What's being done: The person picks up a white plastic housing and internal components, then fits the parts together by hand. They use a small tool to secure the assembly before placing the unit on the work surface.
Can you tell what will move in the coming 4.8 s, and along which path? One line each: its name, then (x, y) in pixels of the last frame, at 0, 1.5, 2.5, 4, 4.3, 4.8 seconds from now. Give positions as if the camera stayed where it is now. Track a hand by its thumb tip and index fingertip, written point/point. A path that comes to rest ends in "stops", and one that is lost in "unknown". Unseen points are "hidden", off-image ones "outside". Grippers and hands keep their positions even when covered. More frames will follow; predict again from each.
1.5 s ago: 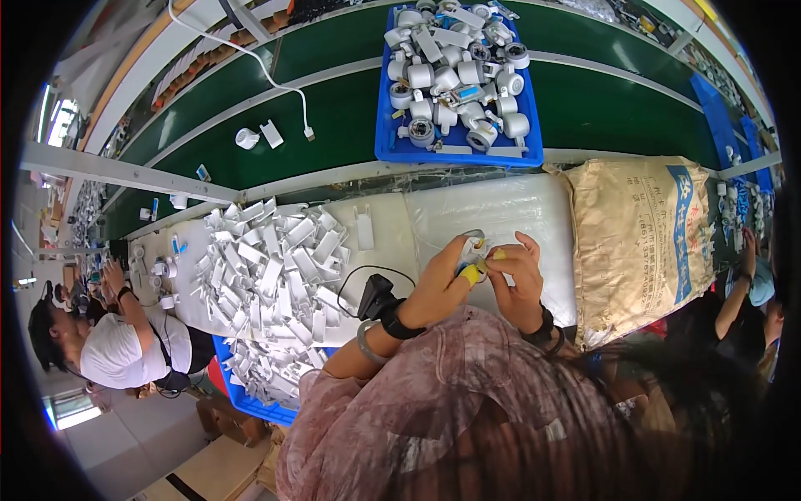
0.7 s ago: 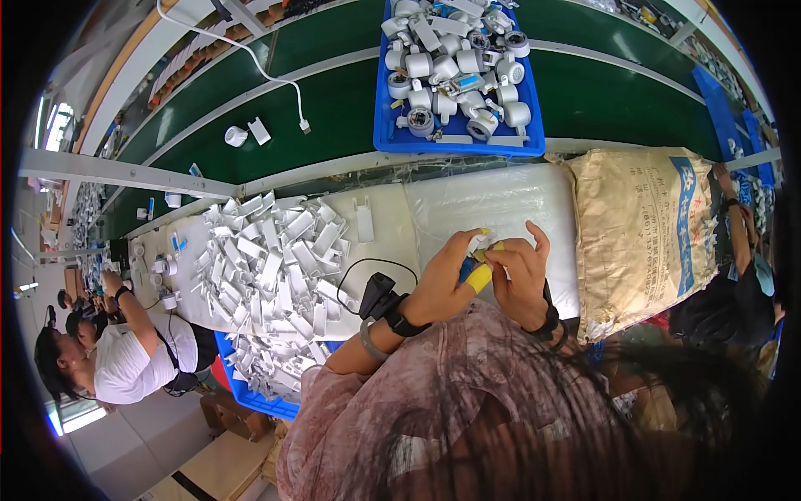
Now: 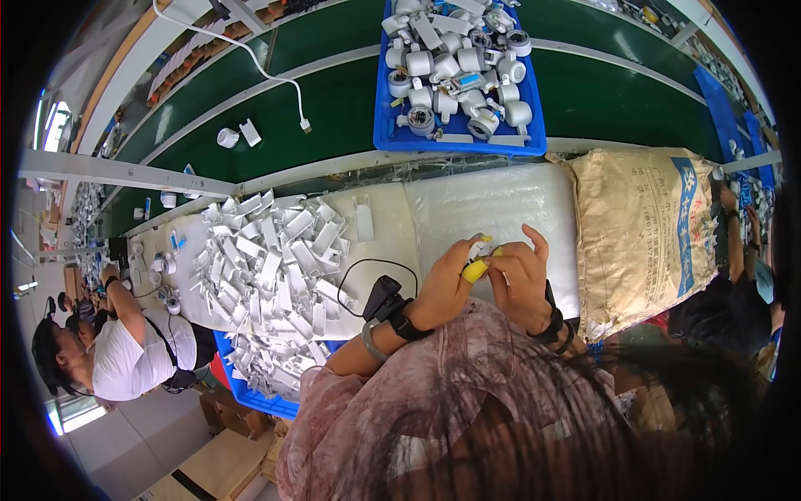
white mini fan assembly: (479, 254) (228, 138) stops
white mini fan assembly: (518, 116) (512, 126) (509, 267) (498, 264) (497, 265) (486, 263)
left hand: (475, 265)/(482, 240) (445, 225)/(445, 194) (470, 242)/(480, 246) (453, 249)/(456, 237) (451, 251)/(454, 238) (448, 242)/(451, 234)
right hand: (490, 265)/(491, 261) (515, 152)/(528, 156) (504, 249)/(486, 264) (527, 234)/(487, 252) (525, 234)/(485, 253) (516, 232)/(484, 252)

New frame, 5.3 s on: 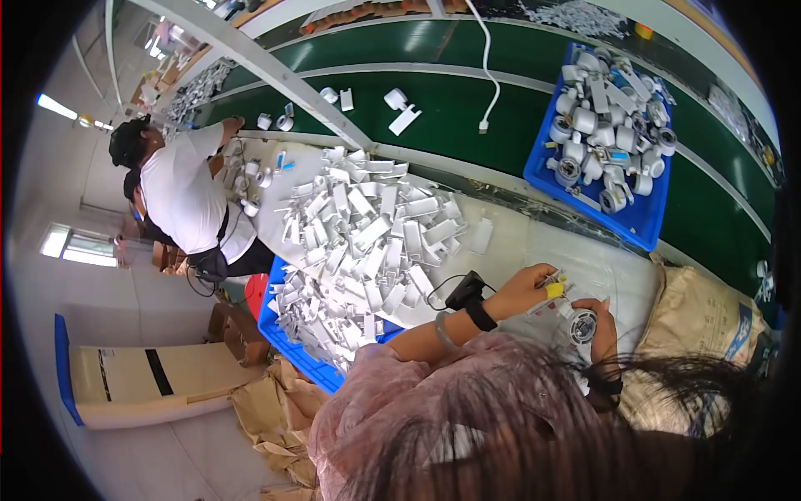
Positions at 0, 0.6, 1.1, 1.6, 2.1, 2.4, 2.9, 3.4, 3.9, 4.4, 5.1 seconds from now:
white mini fan assembly: (576, 318) (570, 284) (507, 121) (441, 93) stops
white round fan housing: (568, 172) (568, 172) (568, 172) (566, 168) (563, 179) (645, 226) (737, 380) (724, 392) stops
white mini fan assembly: (613, 199) (613, 199) (613, 199) (613, 199) (613, 199) (613, 199) (613, 199) (613, 199) (600, 195) (609, 264) (563, 289)
left hand: (557, 289)/(561, 282) (536, 271)/(538, 271) (447, 155)/(441, 143) (536, 273)/(546, 267) (533, 273)/(543, 269) (540, 287)/(547, 283) (543, 293)/(552, 289) (549, 297)/(557, 293) (534, 288)/(543, 284) (556, 283)/(565, 272) (549, 317)/(553, 297)
right hand: (608, 298)/(575, 308) (585, 286)/(560, 287) (581, 284)/(571, 284) (565, 176)/(565, 164) (563, 166)/(568, 161) (662, 216)/(657, 206) (732, 366)/(735, 374) (642, 241)/(649, 231) (618, 201)/(621, 200) (619, 262)/(618, 259) (584, 284)/(574, 272)

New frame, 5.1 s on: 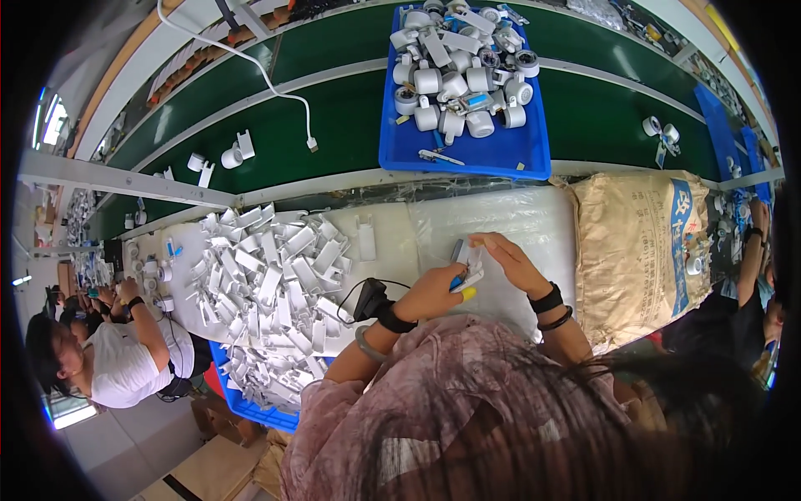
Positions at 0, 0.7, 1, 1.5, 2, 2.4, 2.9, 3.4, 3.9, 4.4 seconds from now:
left hand: (468, 293)/(464, 270) (479, 297)/(474, 261) (476, 283)/(469, 244) (455, 255)/(470, 238) (465, 267)/(478, 250) (470, 276)/(482, 258) (466, 281)/(483, 257) (468, 279)/(486, 258) (466, 280)/(484, 257) (476, 280)/(483, 256)
right hand: (487, 248)/(473, 239) (479, 290)/(484, 278) (488, 285)/(486, 275) (492, 267)/(492, 257) (489, 274)/(491, 267) stops

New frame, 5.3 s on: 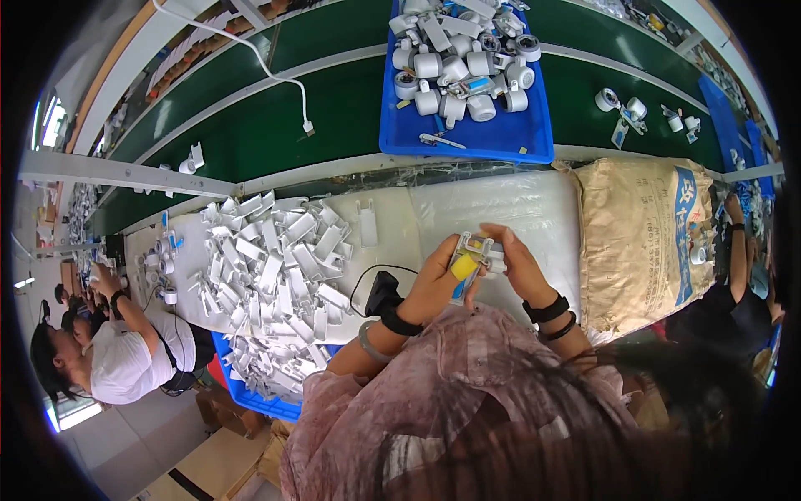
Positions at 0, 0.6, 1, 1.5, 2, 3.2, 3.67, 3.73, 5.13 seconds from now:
white mini fan assembly: (479, 254) (423, 207) (336, 146) (251, 137) stops
white mini fan assembly: (609, 104) (609, 104) (609, 104) (593, 109) (606, 123) (469, 296) (464, 246) (464, 243) (487, 240)
left hand: (467, 258)/(479, 246) (398, 210)/(399, 205) (315, 144)/(314, 144) (364, 219)/(366, 205) (425, 225)/(427, 209) (445, 296)/(456, 278) (467, 249)/(476, 242) (464, 239)/(474, 233) (480, 264)/(491, 241)
right hand: (499, 239)/(487, 226) (479, 248)/(482, 224) (536, 205)/(537, 189) (604, 128)/(597, 117) (604, 121)/(606, 128) (486, 299)/(478, 299) (496, 253)/(496, 245) (498, 249)/(499, 240) (499, 253)/(500, 248)

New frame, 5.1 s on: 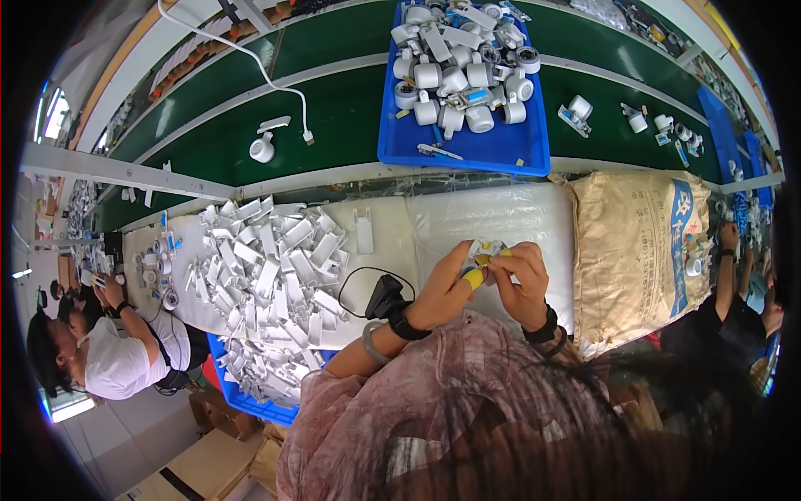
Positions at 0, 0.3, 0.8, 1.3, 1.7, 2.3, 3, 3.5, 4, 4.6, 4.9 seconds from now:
white mini fan assembly: (483, 253) (484, 254) (485, 258) (483, 250) (371, 175) (257, 126) stops
white mini fan assembly: (578, 111) (578, 111) (578, 111) (578, 111) (578, 111) (553, 105) (537, 257) (496, 269) (482, 256) (486, 247) (490, 248)
left hand: (476, 275)/(488, 253) (480, 272)/(485, 251) (475, 274)/(484, 260) (468, 262)/(482, 256) (346, 180)/(355, 177) (369, 209)/(370, 191) (518, 273)/(525, 231) (484, 281)/(493, 244) (475, 251)/(484, 252) (476, 262)/(482, 239) (479, 271)/(485, 246)
right hand: (496, 265)/(496, 260) (494, 267)/(495, 261) (492, 273)/(494, 268) (490, 264)/(494, 254) (569, 187)/(569, 179) (555, 124)/(559, 124) (544, 246)/(529, 238) (497, 299)/(494, 285) (500, 264)/(509, 264) (501, 262)/(504, 257) (496, 265)/(499, 259)

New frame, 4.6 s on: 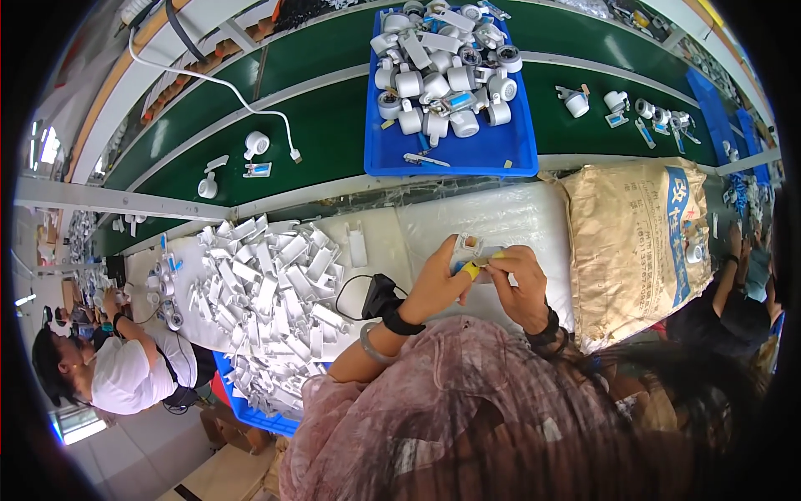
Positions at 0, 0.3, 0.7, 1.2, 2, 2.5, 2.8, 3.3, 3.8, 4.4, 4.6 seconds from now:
white mini fan assembly: (473, 254) (478, 255) (480, 257) (482, 262) (481, 266) (371, 201) (316, 160) (314, 144) stops
white mini fan assembly: (576, 103) (576, 103) (576, 103) (576, 103) (576, 103) (576, 103) (542, 88) (542, 81) (513, 184) (465, 339) (464, 333)
left hand: (468, 269)/(473, 245) (472, 277)/(476, 252) (473, 279)/(477, 253) (482, 283)/(487, 252) (474, 273)/(483, 257) (354, 199)/(358, 190) (308, 154)/(305, 151) (353, 199)/(350, 181) (492, 251)/(474, 194) (469, 318)/(479, 271) (462, 310)/(472, 277)
right hand: (492, 267)/(495, 262) (487, 270)/(490, 264) (487, 270)/(488, 265) (490, 276)/(491, 269) (484, 279)/(488, 272) (547, 152)/(548, 145) (552, 98)/(558, 92) (557, 88)/(559, 95) (527, 197)/(527, 203) (501, 293)/(489, 294) (495, 314)/(485, 306)

